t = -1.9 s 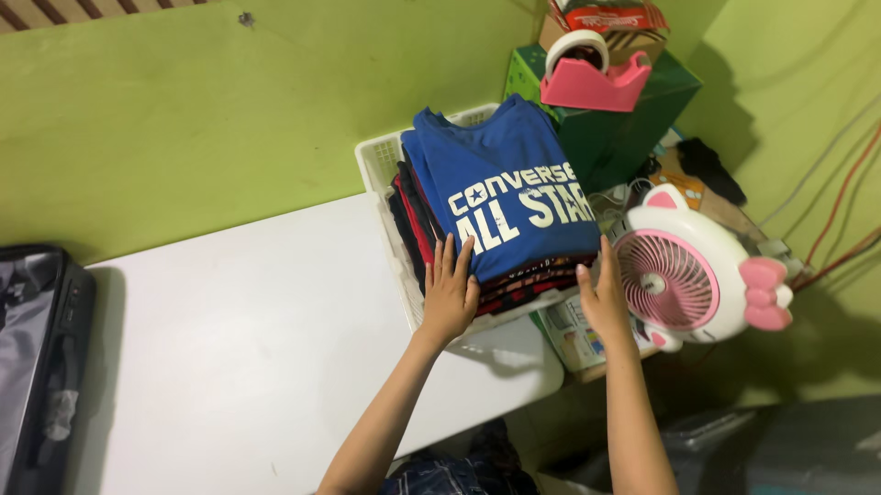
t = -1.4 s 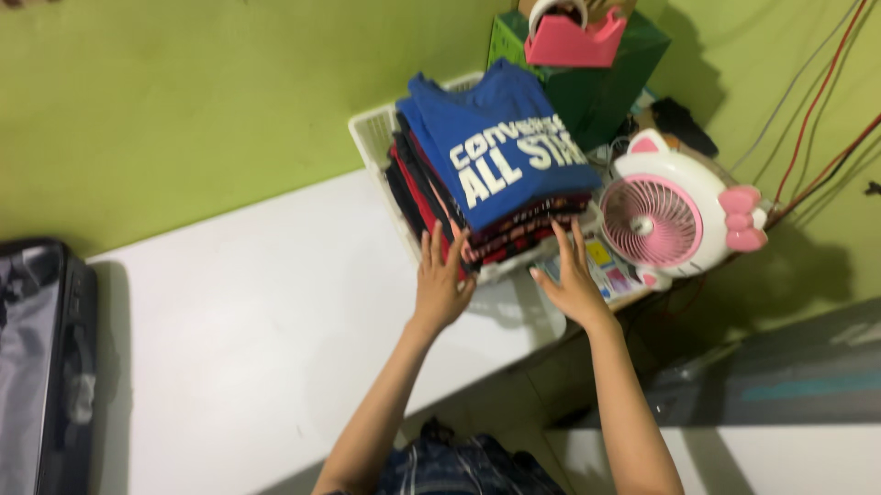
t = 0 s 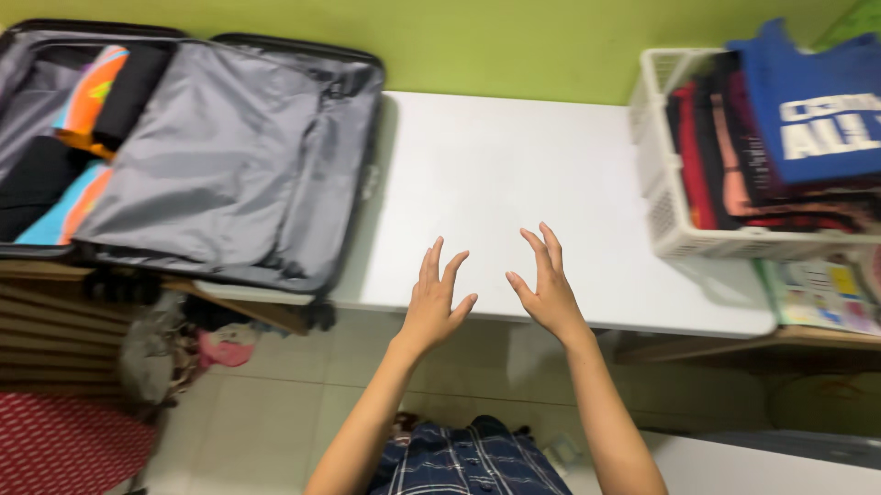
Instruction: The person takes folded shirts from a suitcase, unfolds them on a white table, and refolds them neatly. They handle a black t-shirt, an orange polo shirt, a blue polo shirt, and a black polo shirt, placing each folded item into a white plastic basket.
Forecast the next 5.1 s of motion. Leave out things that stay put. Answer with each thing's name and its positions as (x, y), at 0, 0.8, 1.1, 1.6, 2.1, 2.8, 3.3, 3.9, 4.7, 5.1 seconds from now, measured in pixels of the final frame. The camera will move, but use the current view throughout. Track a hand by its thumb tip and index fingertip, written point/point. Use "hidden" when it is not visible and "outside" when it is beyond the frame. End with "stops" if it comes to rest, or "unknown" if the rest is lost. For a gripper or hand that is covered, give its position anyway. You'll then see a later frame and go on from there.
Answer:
black t-shirt with white logo: (132, 94) (132, 94) (132, 94) (132, 94) (132, 94) (123, 92) (112, 117) (186, 157) (375, 257) (442, 256)
left hand: (473, 299)/(464, 254) (262, 243)/(247, 213) (215, 213)/(202, 189) (148, 174)/(141, 152) (141, 148)/(128, 122) (122, 142)/(129, 126) (127, 152)/(146, 146) (161, 218)/(172, 176) (335, 286)/(349, 255) (417, 267)/(429, 262)
right hand: (507, 274)/(522, 231) (268, 213)/(257, 180) (221, 189)/(214, 163) (156, 159)/(149, 136) (167, 147)/(161, 120) (155, 125)/(154, 120) (135, 160)/(126, 149) (206, 184)/(222, 181) (382, 281)/(399, 275) (446, 274)/(465, 274)

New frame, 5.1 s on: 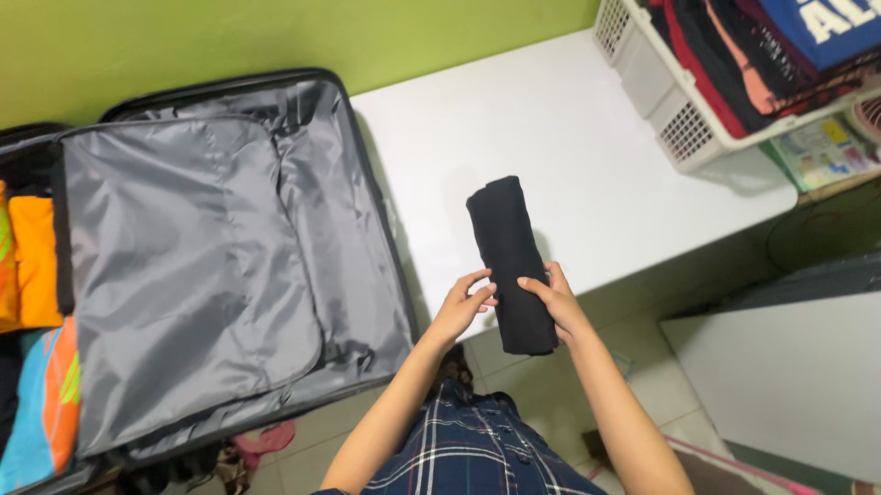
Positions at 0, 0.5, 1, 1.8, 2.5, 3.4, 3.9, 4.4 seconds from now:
black t-shirt with white logo: (512, 264) (548, 188) (544, 185) (544, 181) (513, 148) (489, 116) (500, 104) (525, 166)
left hand: (490, 286)/(487, 273) (540, 225)/(540, 217) (516, 229)/(508, 195) (522, 217)/(509, 196) (491, 155)/(488, 133) (471, 165)/(478, 139) (475, 143)/(481, 131) (502, 232)/(511, 214)
right hand: (523, 279)/(530, 268) (556, 207)/(577, 184) (560, 229)/(545, 203) (570, 206)/(555, 175) (522, 148)/(516, 129) (529, 144)/(511, 133) (547, 126)/(530, 120) (574, 206)/(557, 202)

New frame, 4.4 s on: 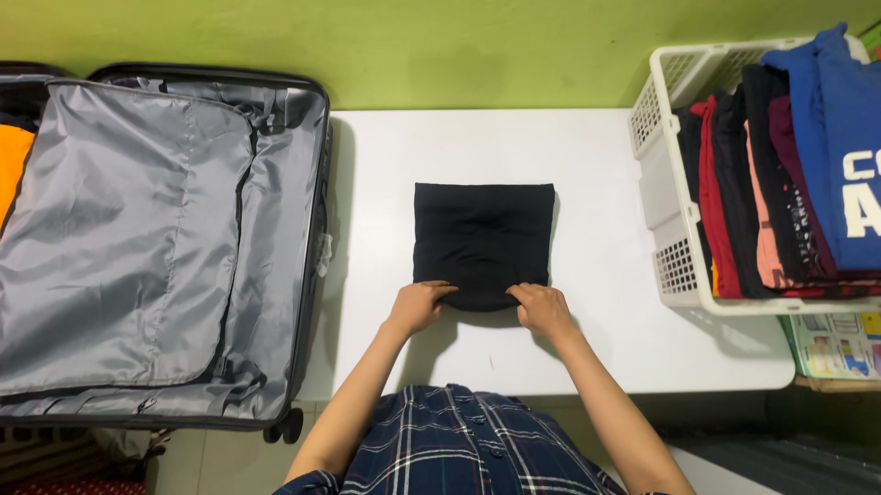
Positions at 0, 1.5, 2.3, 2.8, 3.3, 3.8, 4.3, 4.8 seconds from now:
black t-shirt with white logo: (483, 245) (473, 265) (479, 239) (476, 242) (473, 240) (476, 204) (502, 99) (481, 216)
left hand: (435, 304)/(454, 288) (440, 208)/(442, 194) (476, 204)/(478, 174) (460, 176)/(449, 150) (451, 176)/(442, 159) (451, 140)/(441, 128) (438, 98)/(441, 82) (433, 290)/(444, 282)
right hand: (527, 304)/(511, 292) (506, 218)/(506, 200) (481, 206)/(487, 173) (492, 190)/(510, 158) (506, 182)/(520, 162) (518, 148)/(531, 136) (557, 120)/(565, 103) (532, 296)/(523, 293)

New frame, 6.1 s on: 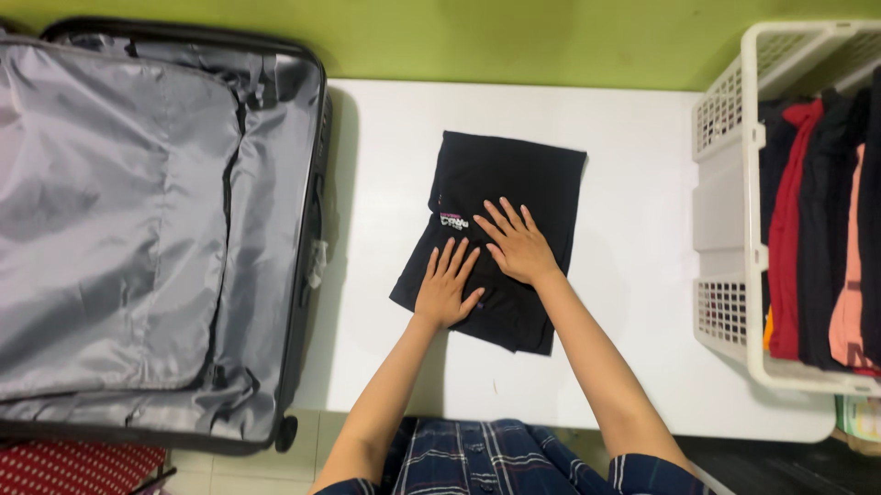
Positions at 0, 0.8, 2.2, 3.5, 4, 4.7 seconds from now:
black t-shirt with white logo: (496, 241) (500, 198) (494, 280) (494, 266) (508, 289) (556, 353)
left hand: (482, 289)/(475, 247) (464, 196)/(463, 179) (499, 317)/(474, 274) (448, 227)/(432, 219) (457, 255)/(450, 237) (496, 330)/(492, 305)
right hand: (488, 246)/(478, 214) (529, 157)/(542, 149) (505, 318)/(524, 271) (546, 249)/(557, 230) (570, 283)/(577, 265) (641, 362)/(653, 340)

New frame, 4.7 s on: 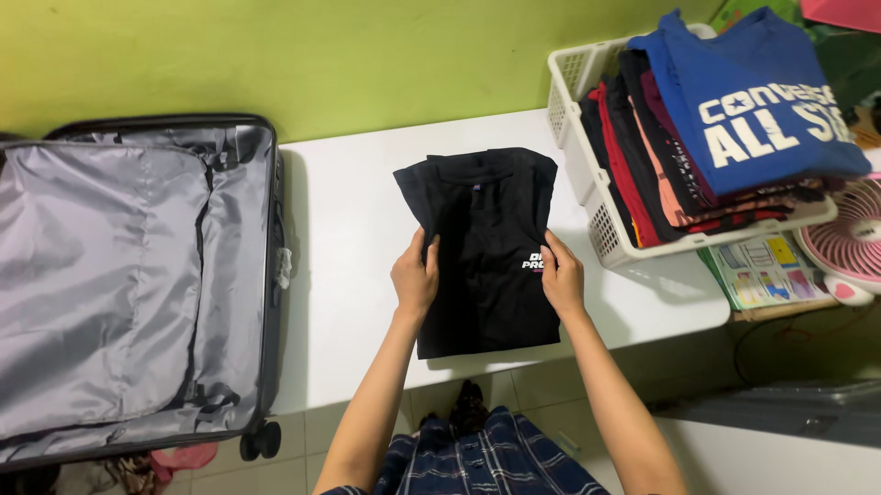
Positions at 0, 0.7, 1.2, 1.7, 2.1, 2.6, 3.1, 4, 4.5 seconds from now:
black t-shirt with white logo: (485, 254) (569, 273) (736, 236) (828, 175) (862, 88) (803, 26) (711, 94) (756, 57) (756, 57)
left hand: (436, 241)/(429, 227) (514, 253)/(504, 235) (688, 204)/(664, 184) (798, 126)/(784, 106) (843, 15)/(833, 0) outside (657, 19)/(646, 27) (745, 129)/(789, 83) (746, 149)/(776, 106)
right hand: (544, 247)/(547, 232) (645, 276)/(652, 258) (825, 230)/(829, 209) outside outside outside (786, 26)/(795, 2) (844, 128)/(827, 69) (823, 146)/(836, 79)

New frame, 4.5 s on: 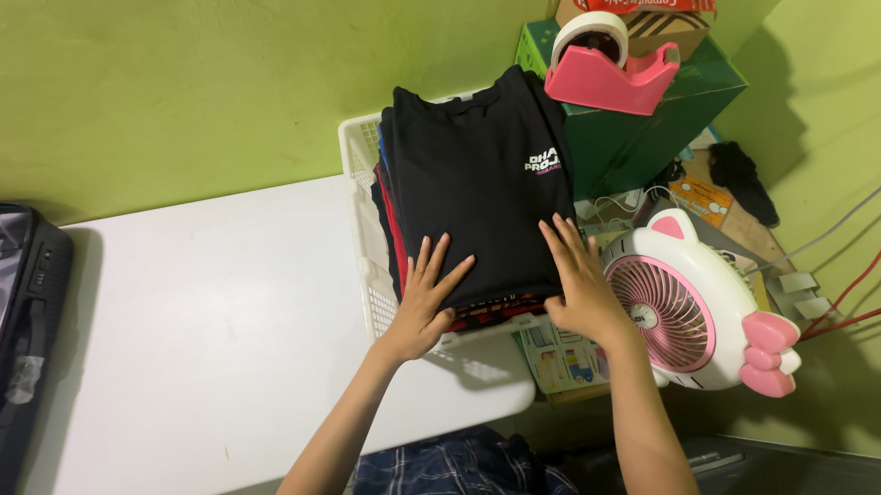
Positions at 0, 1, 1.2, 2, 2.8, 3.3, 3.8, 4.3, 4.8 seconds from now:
left hand: (450, 313)/(472, 261) (311, 375)/(291, 335) (183, 463)/(165, 419) outside outside outside outside outside outside
right hand: (552, 296)/(543, 222) (400, 330)/(397, 305) (281, 394)/(271, 371) outside outside outside outside outside outside

